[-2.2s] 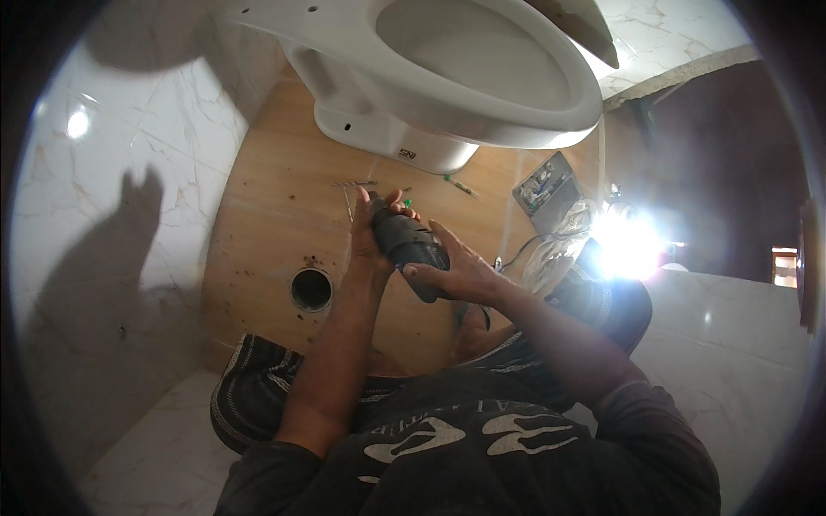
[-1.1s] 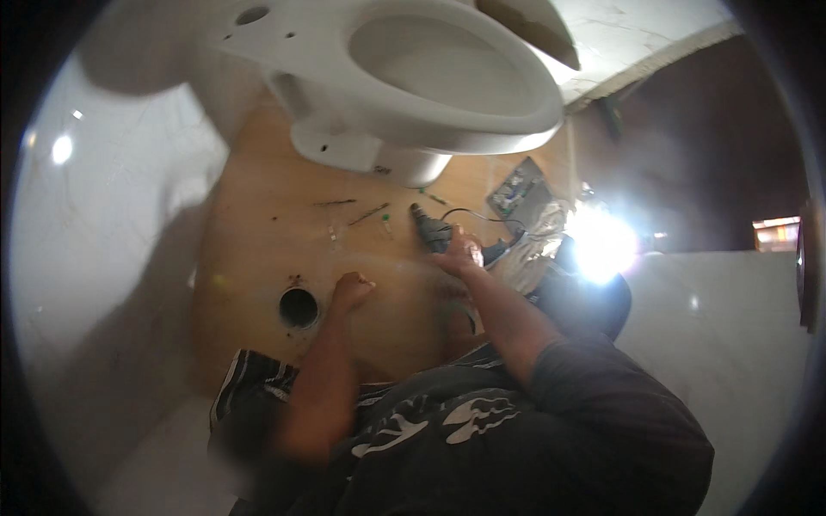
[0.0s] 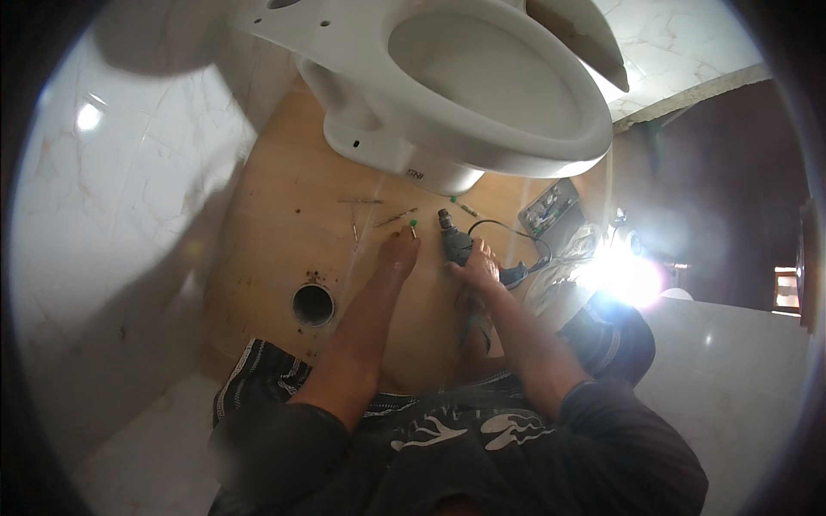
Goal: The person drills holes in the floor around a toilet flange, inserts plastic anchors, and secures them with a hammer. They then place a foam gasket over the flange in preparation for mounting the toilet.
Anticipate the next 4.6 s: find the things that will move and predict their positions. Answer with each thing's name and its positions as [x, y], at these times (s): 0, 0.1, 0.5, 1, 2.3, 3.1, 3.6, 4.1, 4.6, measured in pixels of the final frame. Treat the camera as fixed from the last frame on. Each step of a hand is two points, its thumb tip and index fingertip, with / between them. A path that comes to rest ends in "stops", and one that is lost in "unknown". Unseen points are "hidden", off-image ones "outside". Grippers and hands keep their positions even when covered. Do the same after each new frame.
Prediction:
corded electric drill: [458, 245] [458, 246] [460, 245] [411, 283] [391, 306] [432, 274] [435, 268] [450, 296] [450, 296]
small drill bit: hidden hidden [403, 208] [352, 155] [340, 177] [359, 167] [371, 169] [392, 176] [390, 186]
clear bit tube with green cap: [413, 230] [412, 227] [409, 221] [392, 253] stops
left hand: [413, 241]/[412, 239] [416, 242]/[413, 240] [409, 206]/[410, 200] [352, 167]/[350, 154] [329, 171]/[318, 153] [353, 166]/[343, 164] [367, 170]/[356, 165] [370, 177]/[357, 171] [379, 182]/[368, 174]
right hand: [450, 266]/[479, 241] [452, 269]/[478, 242] [454, 264]/[478, 237] [419, 281]/[444, 228] [405, 293]/[427, 242] [442, 281]/[456, 254] [441, 278]/[457, 250] [424, 219]/[430, 209] [406, 185]/[401, 194]

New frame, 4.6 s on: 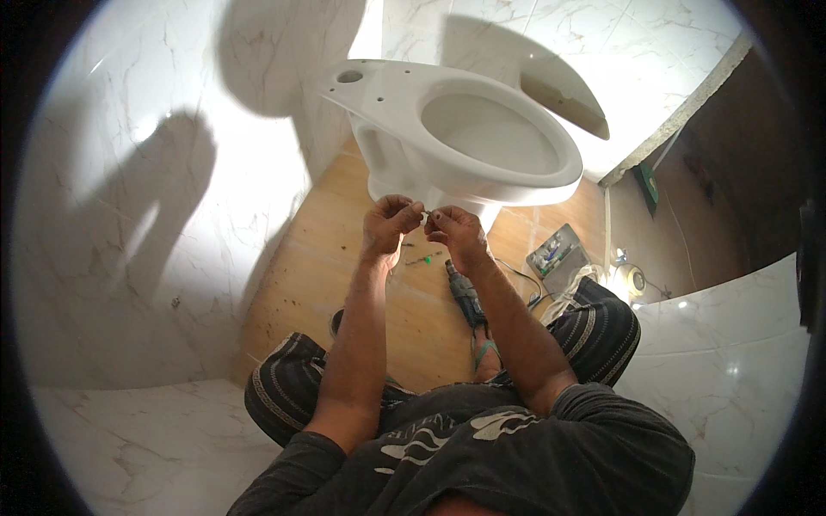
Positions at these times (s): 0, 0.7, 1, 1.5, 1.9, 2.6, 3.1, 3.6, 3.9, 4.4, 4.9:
corded electric drill: [465, 294] [465, 294] [463, 285] [437, 256] [412, 262] [403, 262] [406, 272] [401, 263] stops
small drill bit: [425, 213] [415, 204] [410, 202] [368, 225] [379, 214] hidden hidden hidden hidden hidden [362, 227]
left hand: [417, 208]/[410, 204] [412, 205]/[406, 198] [403, 207]/[397, 204] [370, 216]/[376, 216] [372, 205]/[377, 210] [379, 206]/[391, 208] [376, 237]/[383, 238] [369, 218]/[373, 222] [369, 221]/[375, 224] [369, 219]/[374, 226] [378, 215]/[383, 227]
right hand: [436, 212]/[433, 220] [449, 264]/[472, 246] [457, 312]/[480, 287] [440, 281]/[463, 256] [422, 289]/[440, 255] [413, 289]/[431, 258] [407, 299]/[424, 258] [405, 285]/[419, 246] stops

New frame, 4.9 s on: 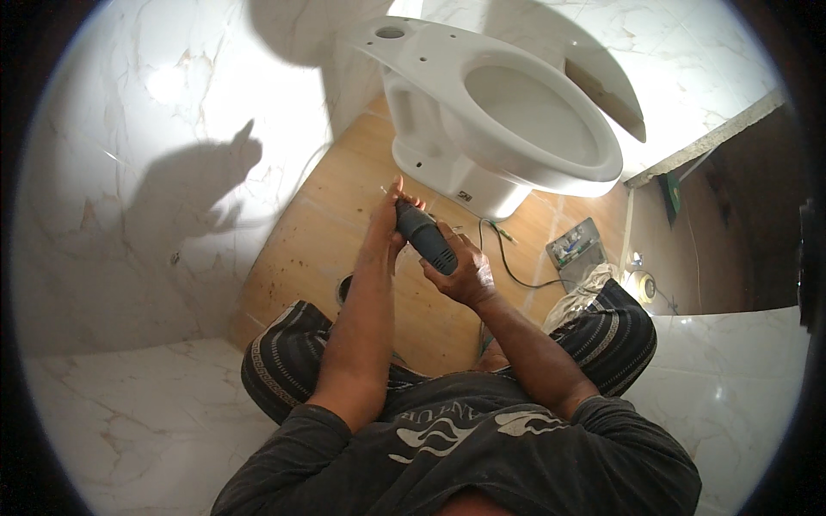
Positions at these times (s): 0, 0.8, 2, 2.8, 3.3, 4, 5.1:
corded electric drill: [426, 237] [421, 240] [522, 276] [535, 286] stops
small drill bit: [385, 191] [380, 196] [519, 250] hidden hidden hidden hidden
labelled bit tube with green cap: [502, 232] [502, 232] [502, 232] [502, 232] [502, 232] [502, 227] [403, 201]
silver drill bit: hidden hidden [408, 228] [408, 228] [408, 228] [405, 222] [415, 186]
left hand: [403, 180]/[406, 193] [410, 192]/[410, 205] [381, 248]/[381, 251] [391, 265]/[395, 265] [383, 269]/[386, 270] [401, 244]/[394, 239] [400, 213]/[400, 216]
right hand: [427, 264]/[444, 221] [426, 266]/[440, 221] [513, 295]/[540, 287] [438, 220]/[439, 212] [450, 245]/[453, 236] [503, 239]/[505, 236] [401, 205]/[399, 212]

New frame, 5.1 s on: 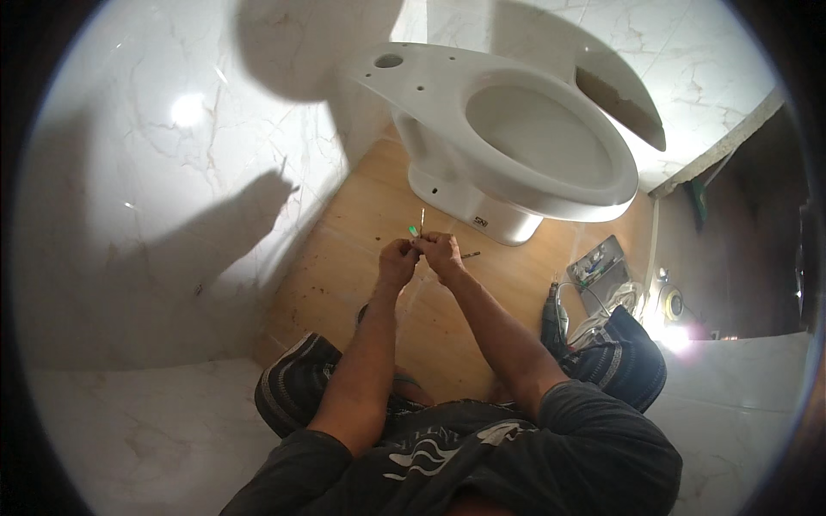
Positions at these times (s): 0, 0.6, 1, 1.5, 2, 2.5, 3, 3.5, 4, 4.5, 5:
labelled bit tube with green cap: [414, 235] [378, 222] [370, 231] [383, 235] [386, 231] [395, 236] [400, 224] [401, 230] [401, 230] [434, 257] [446, 257]
silver drill bit: [422, 222] [417, 207] [414, 225] [410, 244] [395, 238] [417, 248] [413, 231] [412, 234] hidden hidden hidden
left hand: [414, 245]/[415, 247] [369, 210]/[379, 206] [363, 219]/[367, 218] [379, 229]/[382, 227] [376, 228]/[380, 226] [389, 234]/[395, 234] [399, 219]/[400, 216] [404, 220]/[399, 219] [408, 221]/[401, 222] [426, 262]/[424, 266] [391, 285]/[390, 283]
right hand: [415, 238]/[414, 244] [430, 217]/[434, 222] [451, 275]/[456, 275] [435, 246]/[439, 245] [421, 236]/[426, 236] [430, 235]/[430, 230] [430, 228]/[432, 224] [429, 231]/[431, 227] [429, 228]/[432, 231] [447, 265]/[449, 257] [454, 269]/[452, 261]

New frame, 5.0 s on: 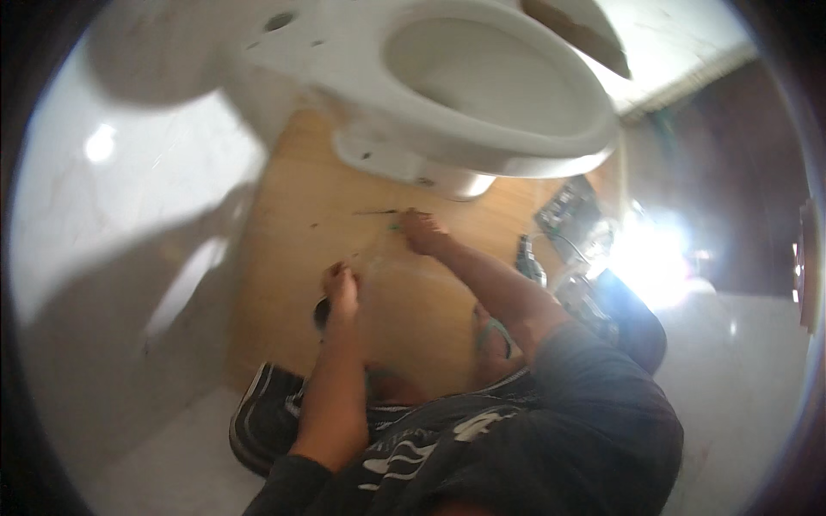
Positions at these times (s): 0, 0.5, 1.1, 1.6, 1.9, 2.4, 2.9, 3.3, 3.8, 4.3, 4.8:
labelled bit tube with green cap: [399, 226] [424, 251] [457, 283] [598, 200] [586, 204] [564, 210] stops
small clear plastic bag: hidden hidden [640, 206] [640, 206] [640, 206] [631, 195] [621, 184] [503, 215] [464, 237] [463, 263] [468, 246]
bunch of mounting screws and fittings: hidden hidden hidden hidden hidden hidden hidden hidden [459, 244] [459, 269] [451, 269]
left hand: [345, 267]/[345, 264] [343, 266]/[342, 265] [349, 261]/[350, 262] [363, 268]/[356, 266] [403, 264]/[395, 260] [426, 274]/[420, 259] [423, 278]/[411, 260] [484, 226]/[492, 231] [460, 251]/[461, 243] [469, 276]/[466, 278] [459, 272]/[456, 275]
right hand: [411, 235]/[408, 226] [376, 222]/[377, 207] [477, 287]/[486, 282] [577, 201]/[576, 206] [568, 202]/[569, 204] [630, 205]/[637, 207] [615, 196]/[619, 191] [498, 244]/[498, 233] [472, 231]/[469, 233] [469, 268]/[473, 273] [490, 235]/[495, 230]

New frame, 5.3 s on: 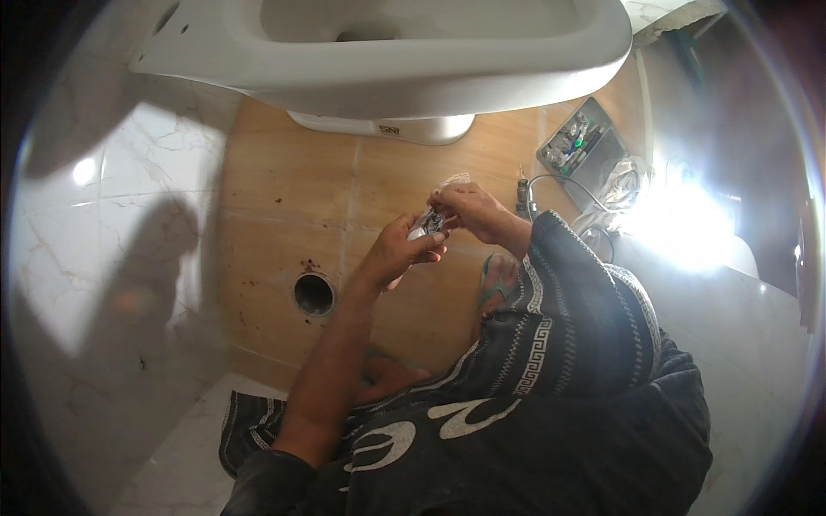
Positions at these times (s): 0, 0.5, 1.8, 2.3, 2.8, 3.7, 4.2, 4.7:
white plastic bolt caps: [421, 231] [432, 246] [460, 249] stops
dark plastic anchor: hidden hidden [451, 219] [333, 243] [306, 257] [313, 256] [320, 256] [320, 255]
bunch of mounting screws and fittings: [434, 221] [443, 228] [470, 214] [458, 193] [451, 217] [456, 220] [454, 225] [454, 228]
left hand: [441, 232]/[441, 224] [440, 231]/[438, 242] [456, 221]/[452, 208] [341, 243]/[336, 238] [311, 258]/[303, 256] [318, 256]/[312, 257] [316, 254]/[312, 252] [318, 253]/[315, 250]
right hand: [439, 194]/[435, 203] [446, 216]/[438, 213] [468, 206]/[468, 202] [459, 183]/[460, 177] [452, 208]/[449, 201] [456, 210]/[455, 204] [454, 218]/[453, 215] [453, 218]/[452, 214]

